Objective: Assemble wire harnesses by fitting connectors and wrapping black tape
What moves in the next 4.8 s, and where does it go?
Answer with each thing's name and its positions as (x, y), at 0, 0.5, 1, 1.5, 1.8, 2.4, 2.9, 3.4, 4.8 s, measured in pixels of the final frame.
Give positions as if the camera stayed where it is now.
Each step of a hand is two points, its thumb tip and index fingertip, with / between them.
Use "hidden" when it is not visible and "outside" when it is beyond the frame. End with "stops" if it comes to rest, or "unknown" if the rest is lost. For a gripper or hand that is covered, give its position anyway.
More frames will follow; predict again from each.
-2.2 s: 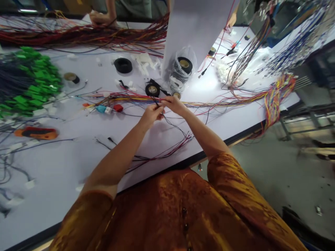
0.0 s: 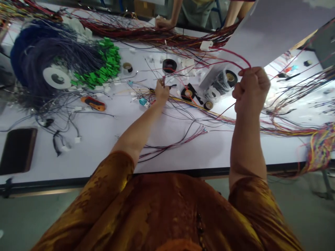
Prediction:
red wire with white connector: (245, 64) (211, 87) (296, 84) (268, 101) (236, 131) (165, 142) (160, 134) (157, 139) (134, 150)
red and black wire harness with white plug: (165, 149) (165, 149) (165, 149) (163, 145) (157, 155) (157, 156) (157, 156) (157, 156) (139, 156)
left hand: (167, 84)/(168, 82) (181, 91)/(177, 79) unknown
right hand: (245, 69)/(239, 76) (217, 95)/(217, 98) (285, 99)/(282, 102) (255, 118)/(260, 114) (231, 137)/(229, 134) (178, 147)/(175, 146) (182, 132)/(183, 135) (177, 132)/(179, 133) (112, 152)/(118, 152)

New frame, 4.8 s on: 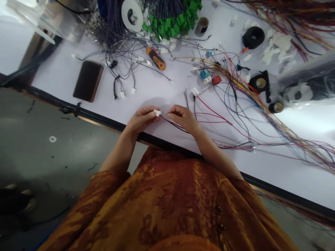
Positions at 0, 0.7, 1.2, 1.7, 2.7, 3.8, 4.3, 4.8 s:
red wire with white connector: (207, 122) (209, 124) (212, 127) (209, 127) (206, 136) stops
red and black wire harness with white plug: (183, 130) (193, 136) (192, 136) (186, 125) (182, 130) (183, 131) (196, 136) (196, 136)
left hand: (157, 114)/(157, 111) (159, 116)/(158, 111) (159, 121)/(159, 116) (177, 135)/(179, 126) (171, 126)/(169, 124) (174, 128)/(187, 117) (217, 132)/(213, 130) (251, 137)/(245, 136)
right hand: (167, 115)/(169, 118) (165, 116)/(168, 121) (166, 121)/(167, 124) (194, 134)/(193, 130) (282, 129)/(273, 128) (319, 162)/(312, 157) (315, 158)/(310, 154) (298, 151)/(294, 149)

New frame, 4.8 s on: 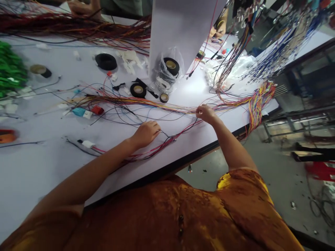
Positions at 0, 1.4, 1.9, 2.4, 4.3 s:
yellow wire with white connector: hidden (140, 100) (163, 85) (218, 97) (151, 123)
long multicolored wire bundle: (181, 109) (174, 105) (178, 105) (178, 106) (179, 109)
left hand: (160, 131)/(159, 133) (122, 105)/(122, 99) (115, 98)/(111, 84) (76, 59)/(85, 59) outside
right hand: (197, 114)/(196, 114) (156, 112)/(155, 108) (182, 91)/(182, 92) (217, 113)/(216, 114) (156, 133)/(153, 134)

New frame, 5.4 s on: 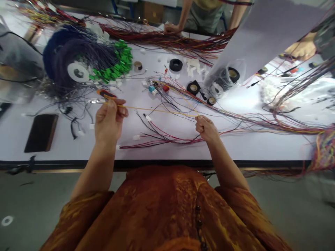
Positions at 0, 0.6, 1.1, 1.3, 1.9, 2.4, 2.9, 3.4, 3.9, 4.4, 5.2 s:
red wire with white connector: (170, 136) (170, 136) (170, 136) (170, 136) (170, 136) (170, 136) (170, 136) (170, 136) (170, 136) (170, 136) (165, 129)
yellow wire with white connector: (173, 113) (182, 118) (187, 127) (175, 121) (205, 135) (183, 128) (167, 131) (167, 131) (157, 125) (160, 125) (173, 133)
red and black wire harness with white plug: (160, 142) (160, 142) (160, 142) (160, 142) (160, 142) (160, 142) (139, 142) (139, 141) (135, 141) (139, 144) (144, 137)
left hand: (111, 98)/(121, 104) (124, 117)/(131, 118) (174, 111)/(173, 119) (145, 102)/(149, 110) (155, 122)/(157, 122) (133, 124)/(135, 125) (115, 141)/(117, 138) (110, 138)/(115, 135) (108, 138)/(114, 135) (113, 139)/(117, 135) (106, 133)/(111, 134)
right hand: (198, 116)/(198, 120) (199, 116)/(203, 121) (190, 121)/(197, 128) (194, 111)/(196, 125) (223, 108)/(220, 120) (148, 129)/(142, 121) (121, 138)/(126, 139) (124, 137)/(130, 139) (124, 135)/(129, 139) (122, 138)/(129, 143) (145, 139)/(142, 140)

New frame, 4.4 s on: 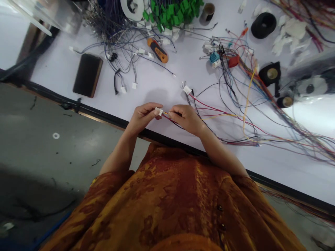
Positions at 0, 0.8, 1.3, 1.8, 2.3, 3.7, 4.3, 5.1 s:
black tape roll: (270, 73) (270, 73) (267, 73) (254, 66) (172, 97) hidden (183, 101) (174, 119)
red wire with white connector: (212, 109) (220, 118) (227, 115) (215, 112) (214, 114) (221, 122) (226, 119) (222, 117)
yellow wire with white connector: (222, 115) (222, 127) (224, 127) (220, 122) (220, 132) (227, 135) (230, 133) (231, 132)
red and black wire harness with white plug: (177, 123) (184, 117) (191, 117) (192, 117) (180, 115) (186, 118) (183, 113) (194, 115)
left hand: (160, 111)/(162, 107) (155, 101)/(156, 103) (162, 109)/(156, 106) (162, 105)/(156, 103) (161, 108)/(156, 106) (168, 109)/(164, 107) (171, 106)/(167, 108) (174, 106)/(170, 106)
right hand: (169, 113)/(173, 121) (184, 120)/(179, 119) (274, 74)/(269, 67) (231, 72)/(229, 72) (172, 92)/(173, 86) unknown

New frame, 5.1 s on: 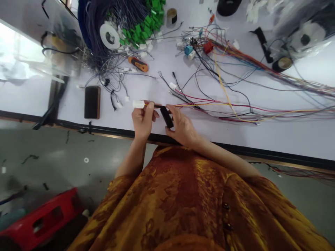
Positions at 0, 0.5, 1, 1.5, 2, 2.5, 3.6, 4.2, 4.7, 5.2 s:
black tape roll: (167, 117) (171, 118) (180, 106) (186, 96) (183, 90) (182, 97) (204, 99) (197, 96) (194, 104) (208, 101)
red wire with white connector: (199, 99) (199, 98) (209, 99) (218, 101) (224, 101) (207, 100) hidden hidden hidden hidden
yellow wire with white connector: (217, 112) (220, 114) (225, 116) (228, 118) (231, 116) (230, 116) (239, 112) (244, 114) (246, 114) (239, 117)
red and black wire harness with white plug: (175, 106) (176, 107) (168, 104) (172, 105) (176, 107) (173, 105) (183, 102) (184, 111) (187, 108) (186, 106)
left hand: (155, 103)/(155, 105) (157, 99)/(159, 103) (152, 99)/(155, 103) (159, 103)/(160, 104) (177, 106)/(179, 107) (167, 99)/(172, 103) (188, 101)/(188, 101) (193, 112)/(192, 112) (198, 110)/(194, 106) (189, 106)/(185, 107)
right hand: (167, 126)/(166, 106) (171, 123)/(167, 115) (175, 108)/(172, 99) (184, 86)/(184, 84) (182, 105)/(183, 93) (183, 118)/(182, 107) (206, 100)/(204, 93) (202, 87)/(199, 89) (197, 102)/(200, 92) (206, 101)/(207, 89)

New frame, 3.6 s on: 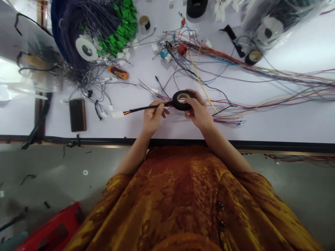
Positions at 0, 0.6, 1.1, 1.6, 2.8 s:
black tape roll: (183, 100) (176, 97) (173, 106) (186, 101) (178, 111)
red and black wire harness with white plug: (162, 105) (164, 113) (165, 110) stops
left hand: (164, 104)/(167, 104) (170, 114)/(170, 113) (173, 111)/(171, 108) (166, 108)/(164, 109) (175, 109)/(172, 108)
right hand: (183, 101)/(182, 94) (178, 88)/(178, 90) (175, 103)/(178, 93) (184, 102)/(183, 89) (186, 120)/(179, 114)

